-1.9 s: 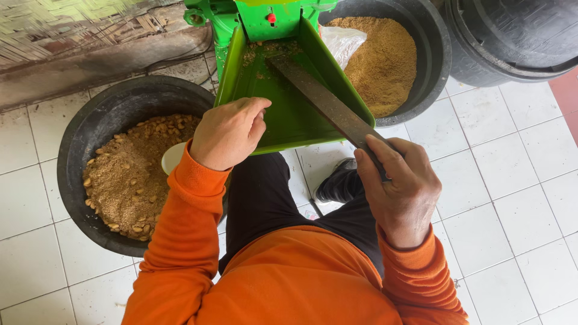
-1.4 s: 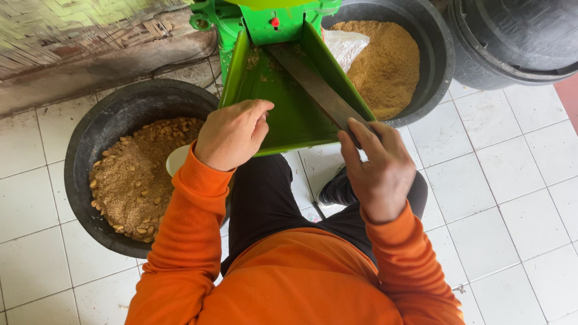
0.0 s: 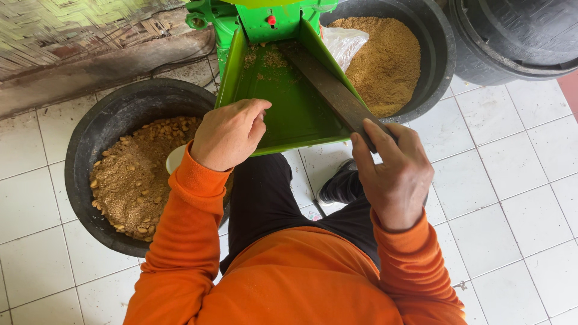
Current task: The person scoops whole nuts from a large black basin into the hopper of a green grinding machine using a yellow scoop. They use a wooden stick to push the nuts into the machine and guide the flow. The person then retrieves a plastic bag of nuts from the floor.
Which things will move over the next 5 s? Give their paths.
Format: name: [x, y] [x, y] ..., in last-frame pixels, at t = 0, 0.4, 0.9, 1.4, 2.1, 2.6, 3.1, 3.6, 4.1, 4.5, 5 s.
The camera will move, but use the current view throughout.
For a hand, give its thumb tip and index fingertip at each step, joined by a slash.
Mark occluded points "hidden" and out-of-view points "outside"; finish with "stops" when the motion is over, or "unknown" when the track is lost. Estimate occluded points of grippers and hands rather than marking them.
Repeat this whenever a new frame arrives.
flat wooden stick: [334, 93] [322, 84] [324, 85] [330, 91] [333, 93] [333, 103] [328, 94] [305, 97] [314, 89] [314, 91] [326, 110]
right hand: [355, 136]/[370, 120] [337, 125]/[349, 107] [341, 129]/[353, 112] [350, 136]/[362, 116] [353, 135]/[367, 118] [358, 151]/[372, 132] [343, 140]/[360, 122] [327, 147]/[340, 129] [333, 133]/[345, 117] [335, 139]/[347, 121] [347, 159]/[361, 139]

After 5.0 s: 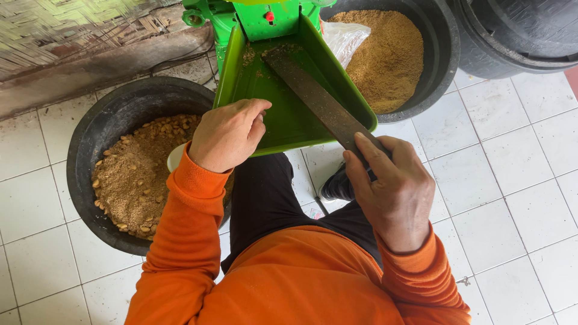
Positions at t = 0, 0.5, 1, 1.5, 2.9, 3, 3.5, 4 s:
flat wooden stick: [325, 107] [349, 115] [332, 91] [315, 78] [315, 97] [310, 95] [321, 84] [329, 86]
right hand: [347, 156]/[361, 135] [382, 161]/[399, 141] [354, 136]/[369, 119] [323, 114]/[336, 98] [344, 147]/[357, 130] [333, 146]/[346, 128] [339, 131]/[350, 113] [350, 139]/[362, 120]

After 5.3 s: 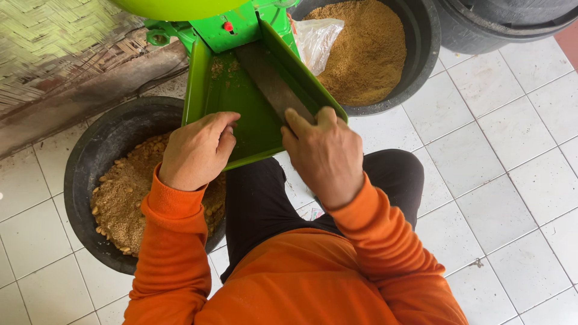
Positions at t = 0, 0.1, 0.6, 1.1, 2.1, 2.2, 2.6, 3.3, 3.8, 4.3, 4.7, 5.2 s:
flat wooden stick: [271, 85] [265, 89] [266, 81] [293, 98] [294, 129] [305, 148] [283, 111] [282, 68] [253, 72] hidden hidden hidden
yellow plastic scoop bowl: [176, 181] [176, 181] [176, 181] [176, 181] [176, 181] [176, 181] [176, 181] [176, 181] [176, 181] [176, 181] [176, 181] [199, 178]
left hand: [227, 130]/[233, 115] [227, 132]/[233, 116] [228, 132]/[233, 116] [228, 133]/[232, 116] [216, 118]/[215, 114] [219, 118]/[217, 116] [227, 125]/[225, 120] [226, 129]/[223, 126] [234, 118]/[222, 112] [204, 152]/[197, 145] [86, 265]/[59, 255] [153, 230]/[146, 228]
right hand: [284, 125]/[290, 104] [278, 129]/[284, 108] [274, 118]/[284, 105] [312, 145]/[319, 124] [336, 183]/[340, 164] [350, 206]/[354, 188] [313, 147]/[317, 132] [374, 117]/[377, 98] [334, 110]/[339, 86] [309, 201]/[312, 169] [237, 221]/[241, 214] [221, 172]/[234, 180]

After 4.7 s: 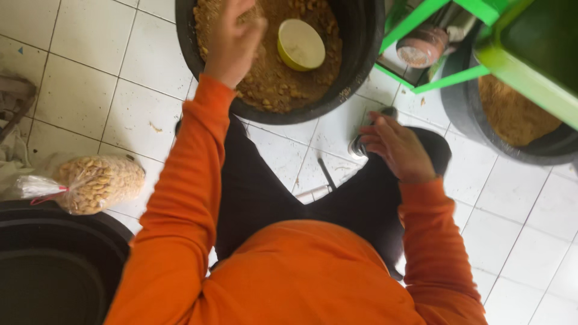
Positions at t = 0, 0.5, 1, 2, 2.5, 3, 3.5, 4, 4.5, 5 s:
yellow plastic scoop bowl: [301, 45] [327, 62] outside outside outside outside [311, 6] outside outside [354, 42]
left hand: [262, 20]/outside [288, 53]/[275, 45] [291, 55]/[287, 54] [305, 49]/[305, 52] [308, 52]/[307, 53] [313, 55]/[311, 56] [314, 56]/[313, 57] [314, 54]/[312, 55] [322, 70]/[318, 63] [328, 77]/[323, 65]
right hand: [385, 123]/[374, 119] [338, 69]/[334, 85] [350, 17]/outside [324, 3]/outside [342, 3]/outside [344, 2]/outside [338, 18]/outside [350, 9]/outside [360, 8]/outside [359, 63]/[370, 35]

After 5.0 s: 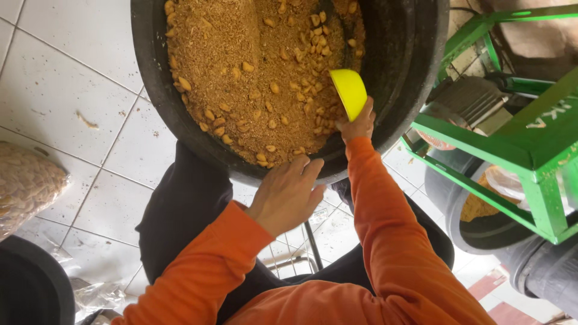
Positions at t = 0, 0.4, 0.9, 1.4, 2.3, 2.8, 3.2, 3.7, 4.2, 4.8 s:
yellow plastic scoop bowl: [349, 93] [335, 88] [321, 29] [323, 104] [350, 185] outside outside outside outside outside
left hand: [320, 189]/[316, 163] [319, 193]/[315, 166] [315, 194]/[312, 164] [314, 199]/[311, 173] [314, 239]/[314, 169] outside outside outside outside outside
right hand: [347, 120]/[369, 93] [353, 113]/[370, 82] [345, 62]/[345, 14] [340, 122]/[343, 90] [369, 221]/[352, 203] outside outside outside outside outside

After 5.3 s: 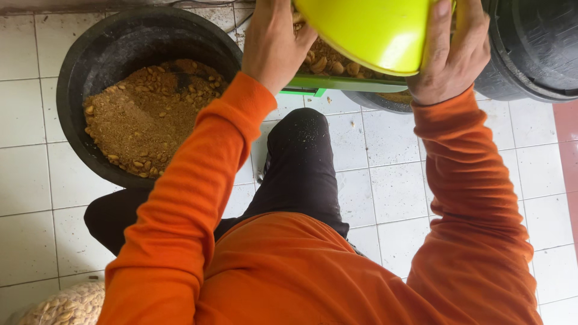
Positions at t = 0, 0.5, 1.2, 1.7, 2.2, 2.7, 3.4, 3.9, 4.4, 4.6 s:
yellow plastic scoop bowl: [366, 27] [107, 75] [44, 176] [190, 107] [222, 75] [217, 127] [198, 83] [206, 68] [179, 101] [204, 97]
left hand: [313, 15]/outside [73, 89]/[80, 85] [55, 204]/[71, 205] [156, 142]/[131, 144] [151, 134]/[123, 133] [145, 135]/[118, 137] [143, 126]/[118, 129] [146, 123]/[123, 126] [164, 121]/[141, 121] [164, 121]/[139, 119]
right hand: [425, 21]/outside [300, 161]/[311, 124] [129, 155]/[131, 128] [216, 104]/[208, 87] [243, 88]/[228, 76] [231, 124]/[226, 103] [226, 92]/[208, 70] [229, 74]/[209, 48] [202, 102]/[170, 91] [221, 91]/[197, 74]

